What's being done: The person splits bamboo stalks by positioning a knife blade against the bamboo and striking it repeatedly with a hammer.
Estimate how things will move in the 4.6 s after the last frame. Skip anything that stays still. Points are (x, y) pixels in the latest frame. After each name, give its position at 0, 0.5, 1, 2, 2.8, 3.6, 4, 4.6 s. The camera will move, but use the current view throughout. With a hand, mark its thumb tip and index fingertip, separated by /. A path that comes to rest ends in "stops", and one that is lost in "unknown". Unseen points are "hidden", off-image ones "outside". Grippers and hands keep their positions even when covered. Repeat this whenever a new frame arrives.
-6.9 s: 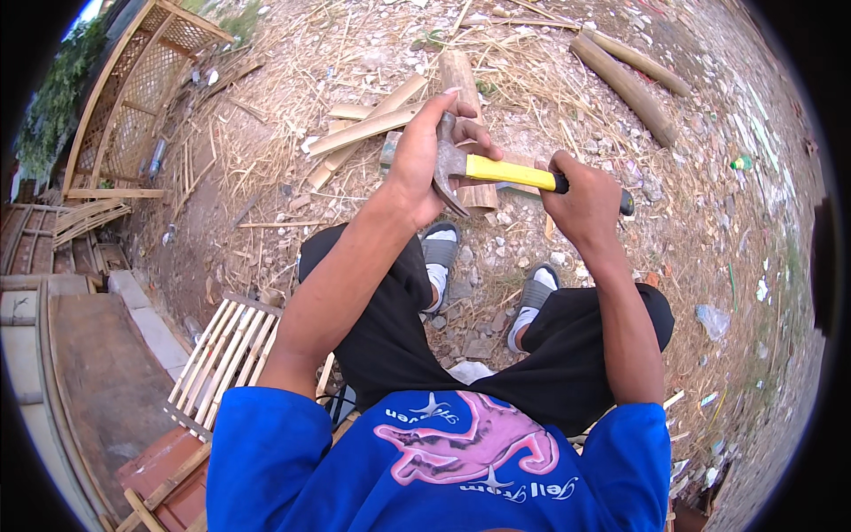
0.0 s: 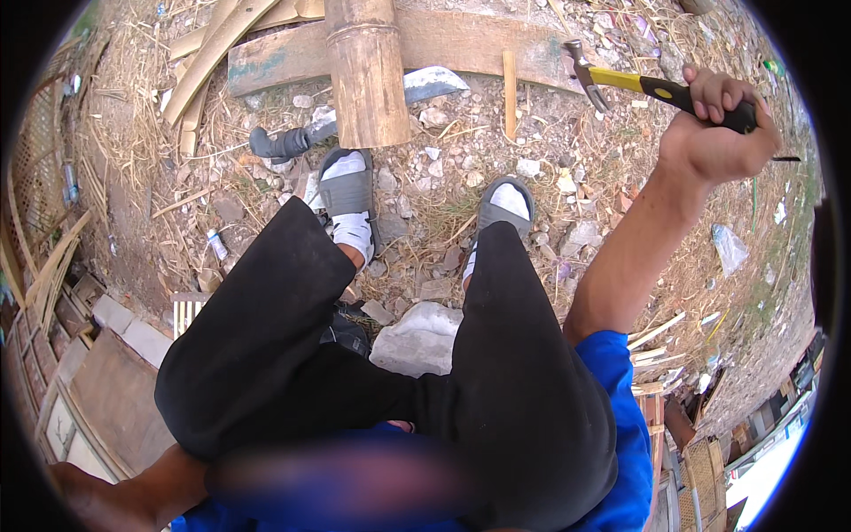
claw hammer with yellow and black handle: (652, 86) (656, 67) (676, 73) hidden hidden hidden hidden hidden
steel claw hammer head: (582, 72) (623, 36) (650, 49) hidden hidden hidden hidden hidden
right hand: (754, 110)/(725, 103) (719, 74)/(685, 93) (730, 76)/(696, 82) unknown

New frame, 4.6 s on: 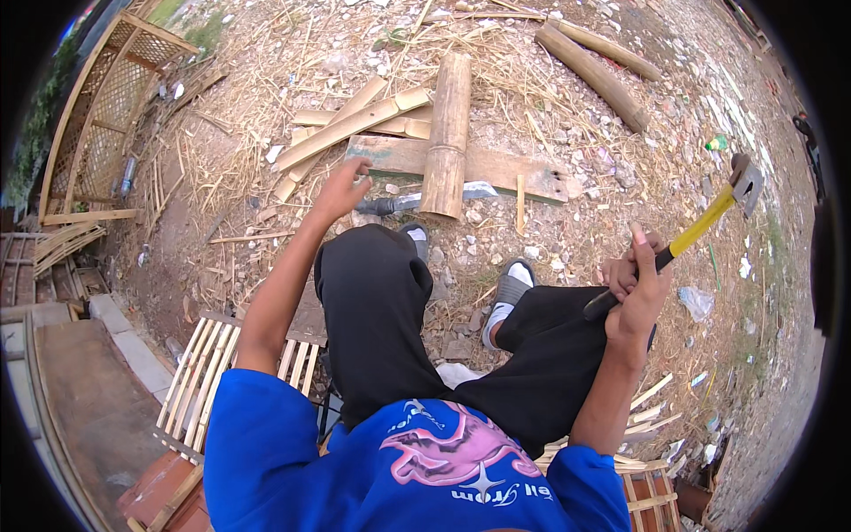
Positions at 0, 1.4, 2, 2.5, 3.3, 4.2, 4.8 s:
claw hammer with yellow and black handle: (683, 242) (739, 313) (712, 277) (694, 193) (675, 187) (674, 147) (644, 117)
large knife with black handle: (412, 201) (523, 134) (546, 127) (543, 96) (551, 92) (526, 72) (498, 63)
steel claw hammer head: (746, 181) (782, 259) (744, 207) (708, 128) (683, 121) (674, 83) (638, 58)
left hand: (368, 184)/(366, 161) (475, 180)/(459, 150) (495, 166)/(502, 100) (487, 112)/(518, 51) (533, 139)/(533, 67) (505, 92)/(479, 59) (470, 79)/(449, 47)
right hand: (640, 230)/(637, 255) (708, 322)/(707, 326) (693, 294)/(687, 292) (684, 205)/(675, 208) (664, 200)/(659, 206) (669, 162)/(663, 175) (643, 132)/(638, 148)

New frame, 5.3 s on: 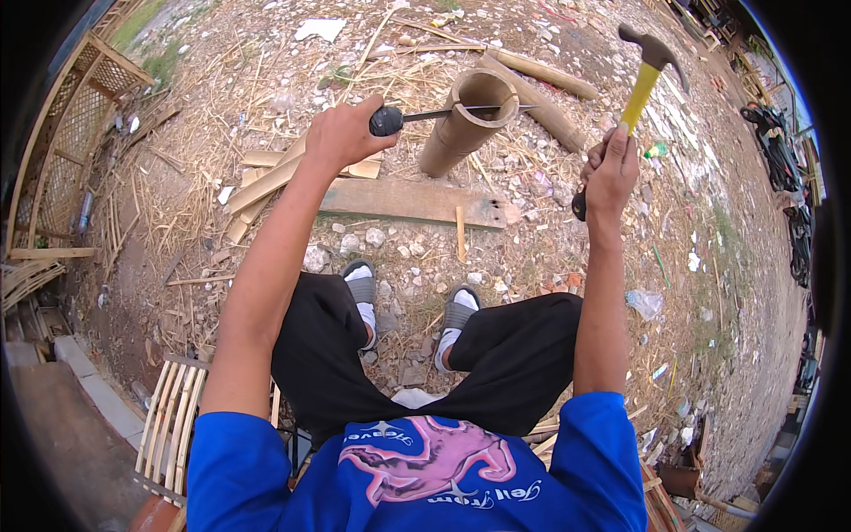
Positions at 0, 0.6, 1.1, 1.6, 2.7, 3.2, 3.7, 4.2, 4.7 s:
claw hammer with yellow and black handle: (630, 117) (550, 159) (545, 171) (532, 144) (445, 177) (460, 64) (426, 154) (457, 90) (427, 151)
large knife with black handle: (423, 116) (419, 120) (405, 114) (399, 117) (370, 120) (368, 121) (361, 121) stops
steel claw hammer head: (654, 52) (541, 103) (530, 129) (525, 86) (431, 106) (420, 91) (409, 76) stops
left hand: (398, 136)/(380, 107) (389, 141)/(370, 116) (378, 136)/(358, 116) (375, 134)/(356, 114) (344, 143)/(329, 125) (343, 142)/(328, 124) stops
right hand: (611, 135)/(592, 149) (552, 165)/(550, 180) (547, 176)/(550, 190) (527, 156)/(525, 173) (433, 198)/(443, 204) (444, 77)/(440, 111) (407, 168)/(422, 175) (449, 59)/(447, 99) (411, 167)/(423, 173)

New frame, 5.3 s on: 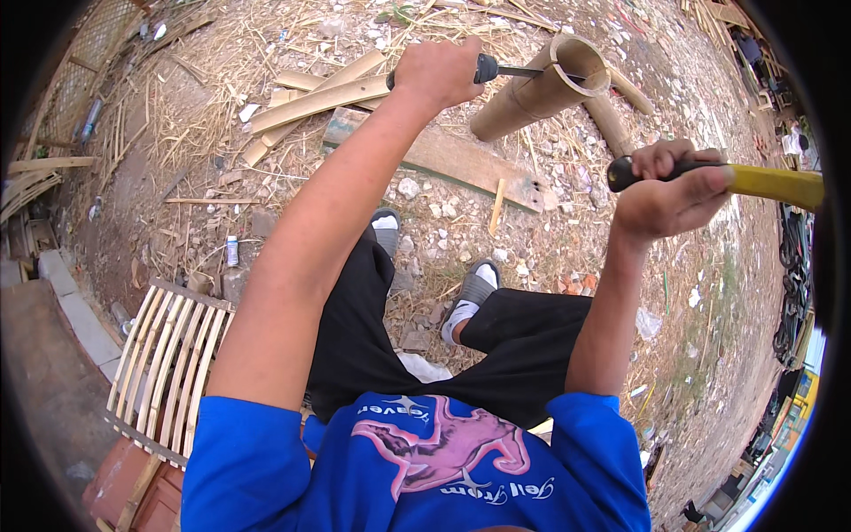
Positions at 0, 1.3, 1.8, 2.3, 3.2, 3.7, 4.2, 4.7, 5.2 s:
claw hammer with yellow and black handle: (738, 180) (544, 158) (554, 143) (553, 154) (615, 112) outside outside outside (598, 10)
large knife with black handle: (512, 72) (505, 75) (502, 69) (505, 84) (528, 64) (531, 0) outside stops
thick hollow bamboo section: (532, 96) (532, 96) (532, 96) (532, 96) (532, 96) (541, 53) (540, 31) (542, 52) (547, 72)
steel claw hammer head: hidden (531, 91) (545, 75) hidden hidden hidden hidden (469, 13) (482, 25)
left hand: (475, 85)/(461, 57) (471, 90)/(460, 61) (467, 82)/(458, 56) (475, 94)/(465, 67) (511, 76)/(500, 44) outside (461, 20)/(462, 11) (465, 14)/(469, 1) (476, 27)/(482, 18)
right hand: (732, 174)/(689, 160) (537, 175)/(541, 184) (553, 158)/(549, 172) (548, 162)/(552, 170) (608, 132)/(615, 138) outside/(582, 4) outside (594, 15)/(599, 13) (599, 28)/(598, 24)

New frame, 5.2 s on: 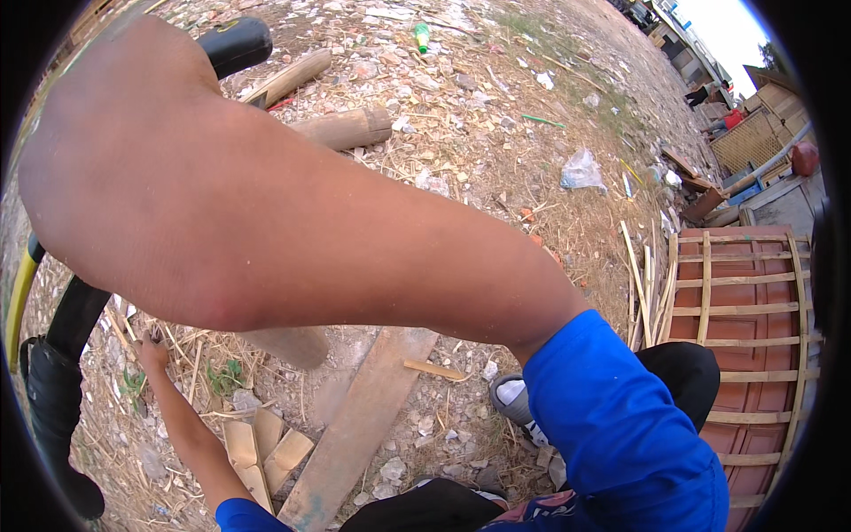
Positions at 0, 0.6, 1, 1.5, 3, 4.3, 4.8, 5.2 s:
claw hammer with yellow and black handle: (35, 250) hidden hidden hidden (657, 526) hidden hidden outside
thick hollow bamboo section: (286, 343) (196, 345) (226, 491) hidden outside hidden hidden hidden
steel claw hammer head: (152, 336) (170, 472) outside outside outside outside stops
left hand: (156, 351)/(138, 329) (143, 401)/(132, 399) outside outside outside unknown
right hand: (137, 254)/(117, 233) (33, 336)/(28, 315) unknown

